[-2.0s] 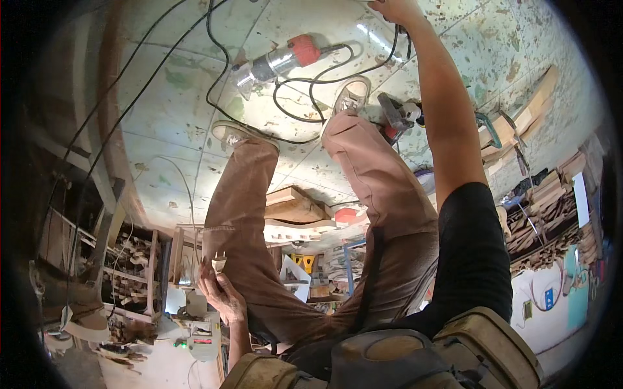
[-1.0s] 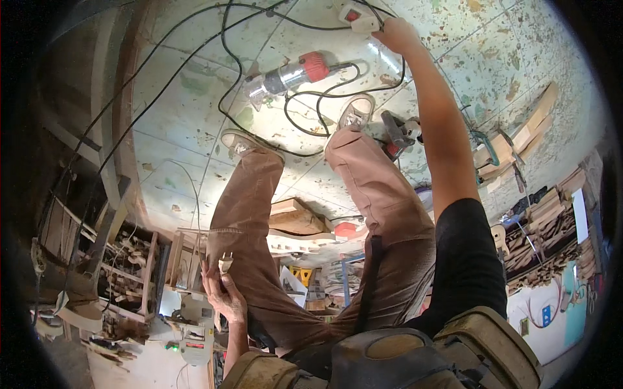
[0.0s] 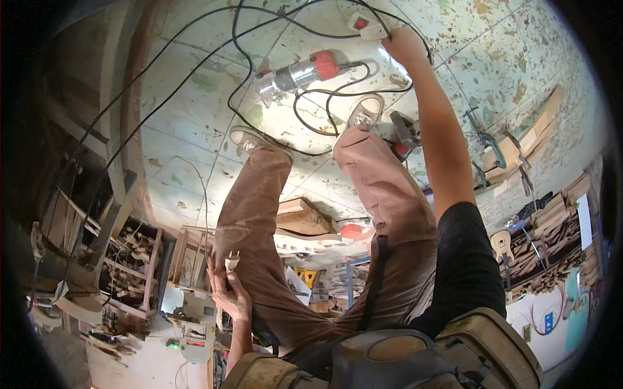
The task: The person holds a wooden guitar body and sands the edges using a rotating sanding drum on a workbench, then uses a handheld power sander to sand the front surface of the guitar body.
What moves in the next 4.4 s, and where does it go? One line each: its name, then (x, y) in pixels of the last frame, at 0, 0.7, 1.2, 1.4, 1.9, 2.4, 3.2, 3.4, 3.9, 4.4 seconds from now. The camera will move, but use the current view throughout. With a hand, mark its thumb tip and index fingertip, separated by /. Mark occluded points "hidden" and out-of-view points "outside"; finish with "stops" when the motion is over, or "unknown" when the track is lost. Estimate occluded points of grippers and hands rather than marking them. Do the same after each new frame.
white power plug with cord: (232, 262) (233, 262) (308, 120) (374, 87) (396, 41) (390, 38) hidden hidden hidden hidden
black power plug with cord: (389, 36) (402, 28) hidden hidden hidden hidden outside stops
left hand: (231, 271)/(225, 261) (232, 271)/(228, 264) (305, 149)/(302, 146) (371, 126)/(364, 114) (247, 283)/(235, 266) (250, 277)/(234, 261) (256, 268)/(239, 250) (278, 275)/(263, 257) (229, 304)/(228, 280) (205, 287)/(209, 278)
right hand: (383, 40)/(394, 37) (392, 33)/(402, 33) (335, 144)/(321, 145) (371, 96)/(363, 107) (388, 39)/(396, 51) (391, 38)/(398, 44) (394, 70)/(408, 60) (399, 137)/(406, 135) (414, 235)/(416, 235) (130, 318)/(132, 275)

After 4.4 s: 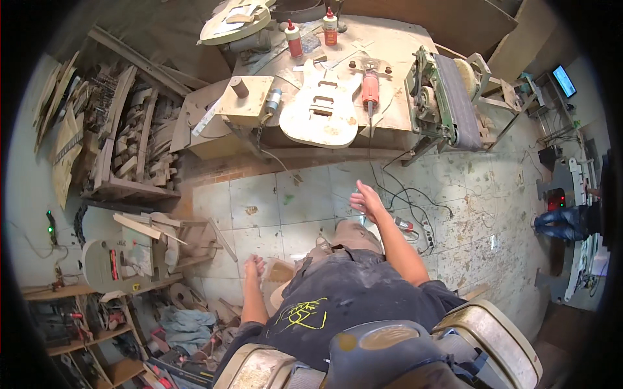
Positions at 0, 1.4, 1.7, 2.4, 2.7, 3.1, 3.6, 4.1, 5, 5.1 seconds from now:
wooden guitar body: (321, 109) (295, 136) (272, 155) (273, 160) (273, 159) (274, 158) (274, 154) stops
left hand: (252, 252)/(256, 253) (211, 87)/(231, 80) (221, 115)/(219, 110) (232, 117)/(232, 113) (237, 102)/(238, 95) (240, 98)/(241, 91) (242, 95)/(243, 86) (249, 87)/(252, 83) stops
right hand: (358, 182)/(359, 185) (338, 206)/(346, 185) (313, 202)/(320, 186) (300, 205)/(306, 194) (298, 205)/(304, 193) (297, 202)/(306, 192) (298, 196)/(302, 189) stops

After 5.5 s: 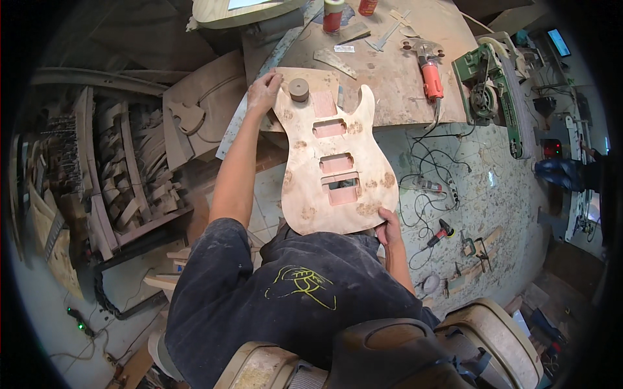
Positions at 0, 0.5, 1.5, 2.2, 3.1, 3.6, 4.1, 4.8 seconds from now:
wooden guitar body: (335, 160) (336, 161) (338, 170) (340, 179) (336, 164) (336, 163) (336, 165) (335, 168)
left hand: (280, 75)/(277, 74) (283, 76)/(277, 76) (269, 81)/(271, 80) (275, 91)/(276, 87) (288, 76)/(282, 76) (286, 77)/(281, 76) (286, 79)/(282, 78) (275, 85)/(268, 84)
right hand: (380, 209)/(376, 193) (379, 209)/(376, 193) (382, 217)/(378, 202) (382, 227)/(379, 211) (380, 213)/(378, 197) stops

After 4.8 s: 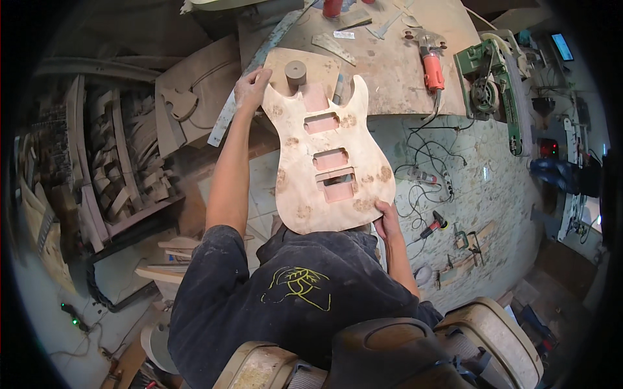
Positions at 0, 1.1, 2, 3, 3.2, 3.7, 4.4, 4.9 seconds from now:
wooden guitar body: (330, 158) (322, 149) (316, 138) (322, 154) (320, 153) stops
left hand: (270, 71)/(263, 70) (230, 94)/(231, 95) (230, 90)/(226, 88) (238, 100)/(230, 100) (236, 98)/(230, 97) (235, 94)/(230, 95) stops
right hand: (377, 202)/(372, 187) (382, 170)/(374, 162) (376, 159)/(367, 153) (380, 178)/(373, 170) (378, 176)/(370, 168) (373, 177)/(365, 171) stops

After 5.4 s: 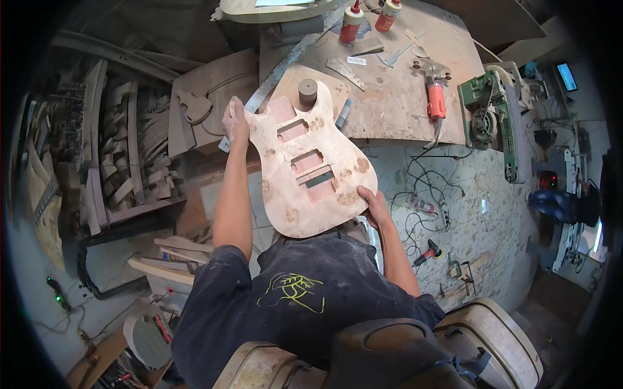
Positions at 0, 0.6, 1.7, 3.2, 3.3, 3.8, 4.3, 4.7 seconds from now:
wooden guitar body: (307, 159) (309, 167) (306, 178) (308, 157) (309, 157) (310, 158) (319, 177) (354, 184)
left hand: (238, 100)/(236, 101) (238, 110)/(236, 111) (224, 135)/(222, 136) (234, 102)/(231, 101) (235, 101)/(232, 101) (237, 100)/(235, 99) (237, 122)/(238, 113) (276, 145)/(274, 118)
right hand: (359, 188)/(355, 182) (362, 192)/(356, 187) (363, 191)/(359, 187) (362, 182)/(357, 179) (362, 182)/(357, 179) (361, 186)/(357, 181) (385, 197)/(370, 192) (420, 205)/(397, 190)

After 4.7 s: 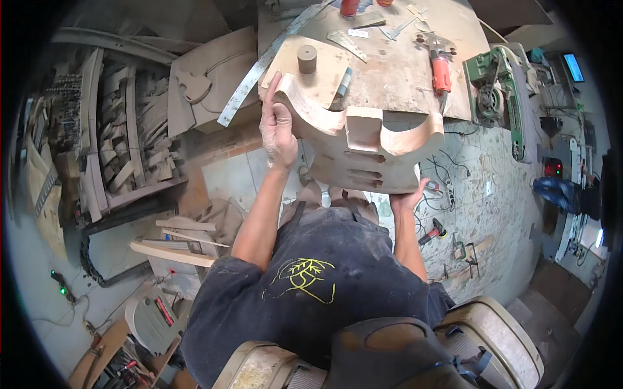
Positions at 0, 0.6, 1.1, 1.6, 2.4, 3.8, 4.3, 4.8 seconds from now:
wooden guitar body: (362, 151) (356, 152) (336, 145) (328, 136) (330, 140) (325, 134) (319, 125) (317, 127)
left hand: (280, 103)/(277, 76) (306, 111)/(285, 70) (285, 84)/(273, 65) (283, 78)/(271, 59) (289, 79)/(274, 57) (284, 74)/(273, 54) (280, 66)/(268, 47) (280, 64)/(270, 44)
right hand: (429, 178)/(406, 161) (427, 185)/(400, 173) (399, 176)/(379, 174) (390, 169)/(371, 169) (390, 171)/(373, 171) (387, 166)/(368, 167) (382, 159)/(362, 161) (378, 163)/(357, 164)

